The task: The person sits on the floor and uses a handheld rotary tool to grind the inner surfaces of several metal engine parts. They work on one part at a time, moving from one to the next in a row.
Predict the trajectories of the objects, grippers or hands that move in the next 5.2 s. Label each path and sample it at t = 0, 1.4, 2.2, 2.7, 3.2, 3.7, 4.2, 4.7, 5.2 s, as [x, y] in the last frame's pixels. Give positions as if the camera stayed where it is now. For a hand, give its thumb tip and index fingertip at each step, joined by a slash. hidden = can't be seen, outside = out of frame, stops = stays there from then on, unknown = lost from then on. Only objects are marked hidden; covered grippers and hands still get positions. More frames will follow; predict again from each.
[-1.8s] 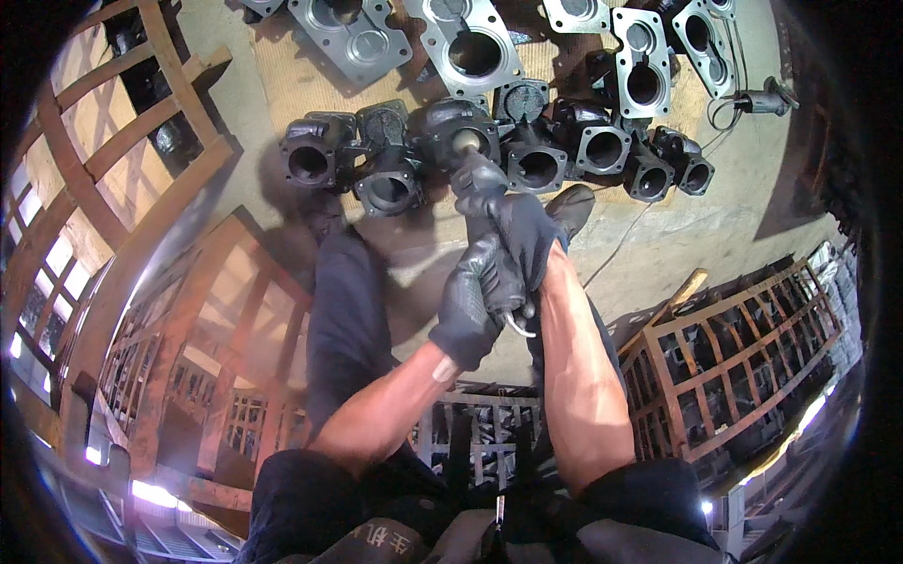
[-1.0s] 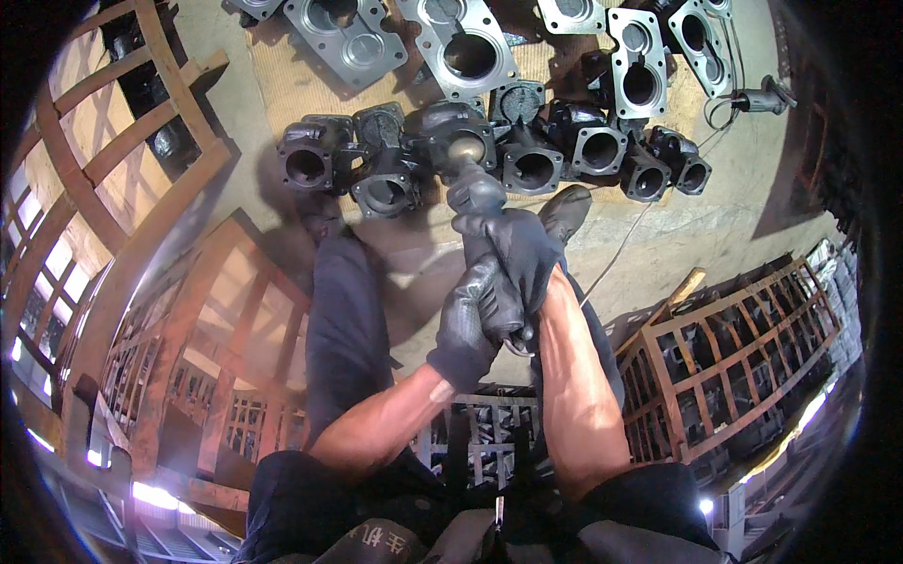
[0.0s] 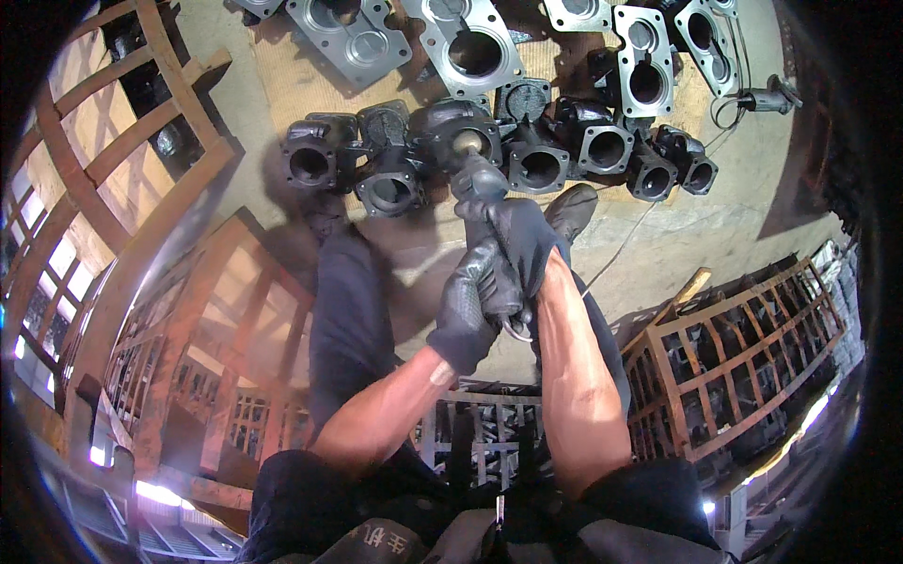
dark grey corded die grinder with round abrasive head: [487, 234] [487, 258] [484, 255] [481, 251] [478, 254] [475, 252] [480, 251] stops
left hand: [482, 249]/[502, 245] [486, 282]/[500, 288] [480, 276]/[498, 273] [483, 273]/[496, 273] [474, 277]/[491, 273] [473, 273]/[487, 274] [478, 271]/[494, 268] [481, 268]/[497, 270] [486, 261]/[504, 260]
right hand: [472, 214]/[474, 221] [468, 245]/[475, 243] [469, 241]/[464, 239] [466, 242]/[459, 235] [458, 247]/[461, 238] [462, 247]/[457, 236] [464, 238]/[465, 234] [475, 241]/[470, 239] [470, 222]/[471, 227]

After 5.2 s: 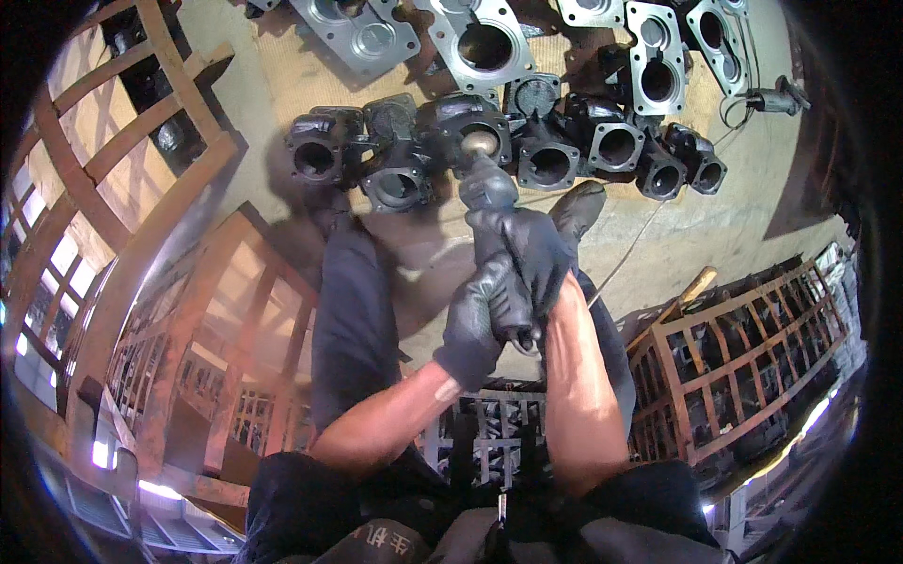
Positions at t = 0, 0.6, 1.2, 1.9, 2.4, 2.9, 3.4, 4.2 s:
dark grey corded die grinder with round abrasive head: [495, 247] [490, 272] [398, 294] [407, 268] [409, 278] [408, 279] [408, 264] [402, 263]
left hand: [496, 260]/[514, 259] [498, 295]/[505, 309] [398, 312]/[413, 321] [407, 284]/[418, 294] [404, 295]/[423, 295] [398, 298]/[420, 297] [394, 279]/[413, 273] [388, 274]/[406, 270]
right hand: [480, 219]/[481, 224] [476, 256]/[482, 264] [383, 277]/[390, 278] [395, 242]/[399, 261] [396, 252]/[399, 261] [391, 279]/[393, 265] [395, 250]/[398, 246] [390, 241]/[394, 244]

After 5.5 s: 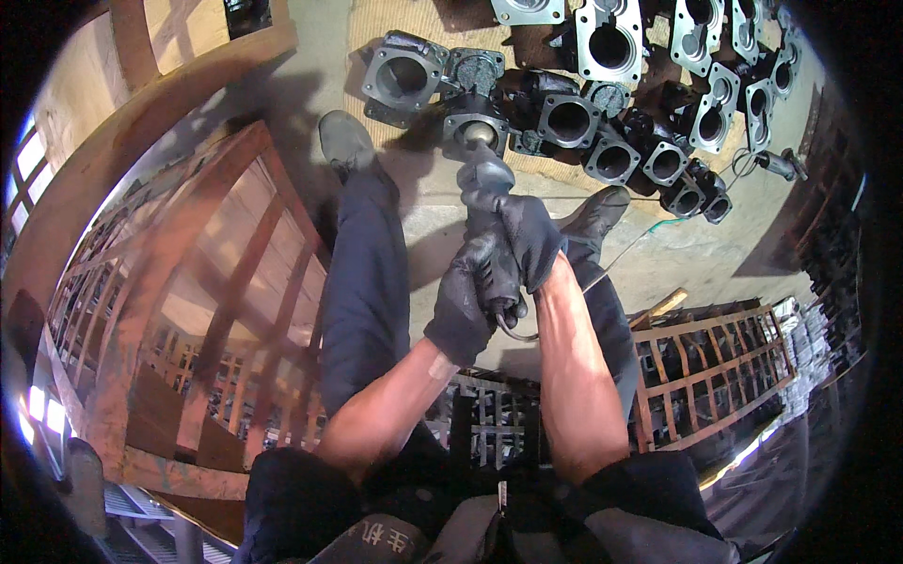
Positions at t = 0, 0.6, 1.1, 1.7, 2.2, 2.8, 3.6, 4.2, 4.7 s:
left hand: [480, 241]/[503, 240] [480, 233]/[502, 237] [481, 255]/[501, 253] [479, 228]/[498, 229] [475, 258]/[495, 254] [479, 234]/[497, 232] [478, 246]/[494, 245] [473, 260]/[490, 257] [471, 261]/[488, 254]
right hand: [475, 209]/[474, 214] [479, 201]/[475, 204] [474, 214]/[473, 221] [475, 210]/[469, 204] [470, 227]/[471, 228] [473, 203]/[472, 209] [468, 207]/[463, 212] [465, 219]/[461, 221] [462, 227]/[459, 221]

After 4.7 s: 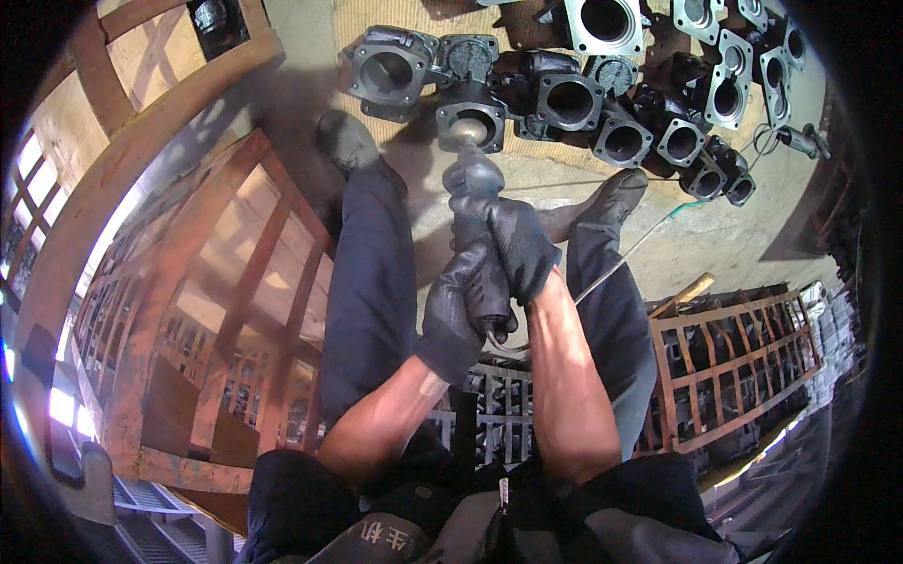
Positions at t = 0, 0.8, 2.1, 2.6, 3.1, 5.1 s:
dark grey corded die grinder with round abrasive head: [478, 234] [480, 227] [476, 217] [481, 229] [484, 223] [390, 166]
left hand: [469, 258]/[489, 250] [474, 241]/[493, 237] [458, 228]/[480, 227] [476, 243]/[491, 244] [480, 253]/[494, 257] [377, 185]/[409, 160]
right hand: [460, 223]/[459, 216] [461, 213]/[463, 210] [458, 201]/[453, 195] [474, 195]/[466, 210] [478, 199]/[470, 213] [359, 138]/[375, 149]

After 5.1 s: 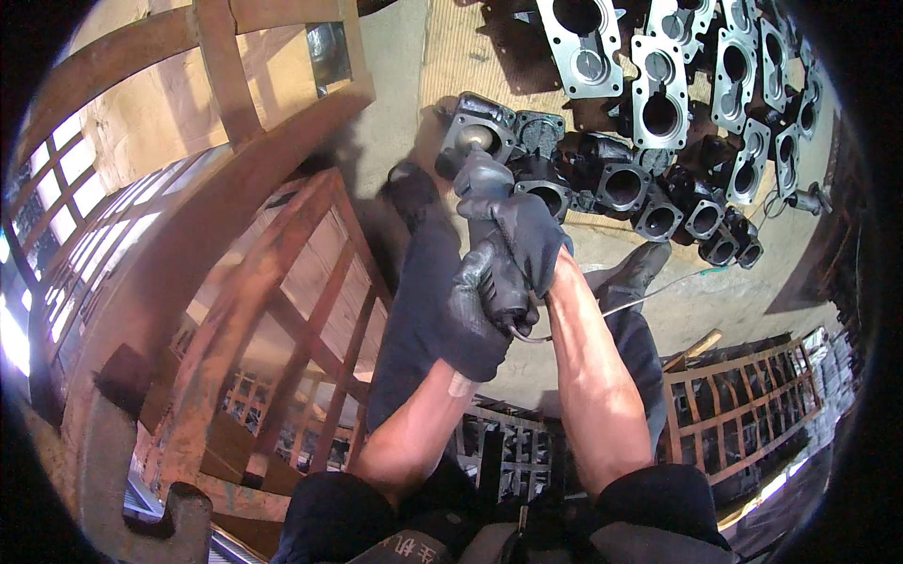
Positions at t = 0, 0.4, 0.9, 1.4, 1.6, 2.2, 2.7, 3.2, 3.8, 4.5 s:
dark grey corded die grinder with round abrasive head: [491, 235] [491, 232] [492, 226] [487, 229] [490, 235] [486, 221] [486, 229] [486, 205] [489, 228] [487, 216]
left hand: [481, 251]/[507, 232] [476, 236]/[504, 219] [478, 237]/[493, 220] [483, 242]/[499, 256] [484, 260]/[500, 269] [479, 227]/[493, 217] [483, 243]/[489, 226] [478, 209]/[494, 213] [480, 233]/[500, 231] [482, 227]/[491, 215]
right hand: [468, 207]/[474, 217] [466, 208]/[477, 218] [466, 208]/[474, 211] [465, 207]/[477, 206] [467, 211]/[470, 214] [468, 205]/[470, 204] [468, 199]/[473, 207] [477, 174]/[474, 180] [471, 194]/[473, 201] [470, 184]/[473, 189]

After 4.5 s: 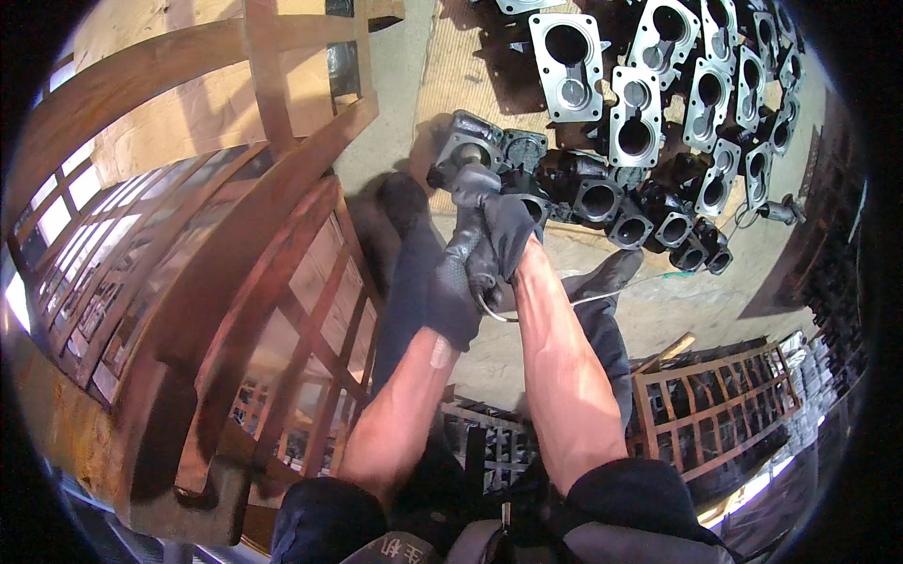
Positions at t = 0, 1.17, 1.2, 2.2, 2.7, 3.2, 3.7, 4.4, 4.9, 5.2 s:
dark grey corded die grinder with round abrasive head: [478, 224] [476, 234] [473, 236] [478, 252] [475, 248] [469, 239] [471, 245] [478, 228] [484, 266] [581, 306]
left hand: [476, 234]/[484, 223] [476, 242]/[480, 228] [476, 245]/[480, 230] [474, 264]/[492, 275] [467, 258]/[483, 257] [464, 247]/[467, 237] [469, 256]/[469, 249] [469, 239]/[473, 227] [483, 294]/[482, 283] [584, 355]/[579, 341]
right hand: [463, 195]/[465, 199] [467, 208]/[466, 208] [467, 209]/[467, 208] [462, 227]/[464, 231] [459, 219]/[463, 217] [455, 220]/[454, 221] [458, 222]/[456, 233] [463, 208]/[464, 210] [482, 235]/[474, 241] [586, 280]/[563, 276]

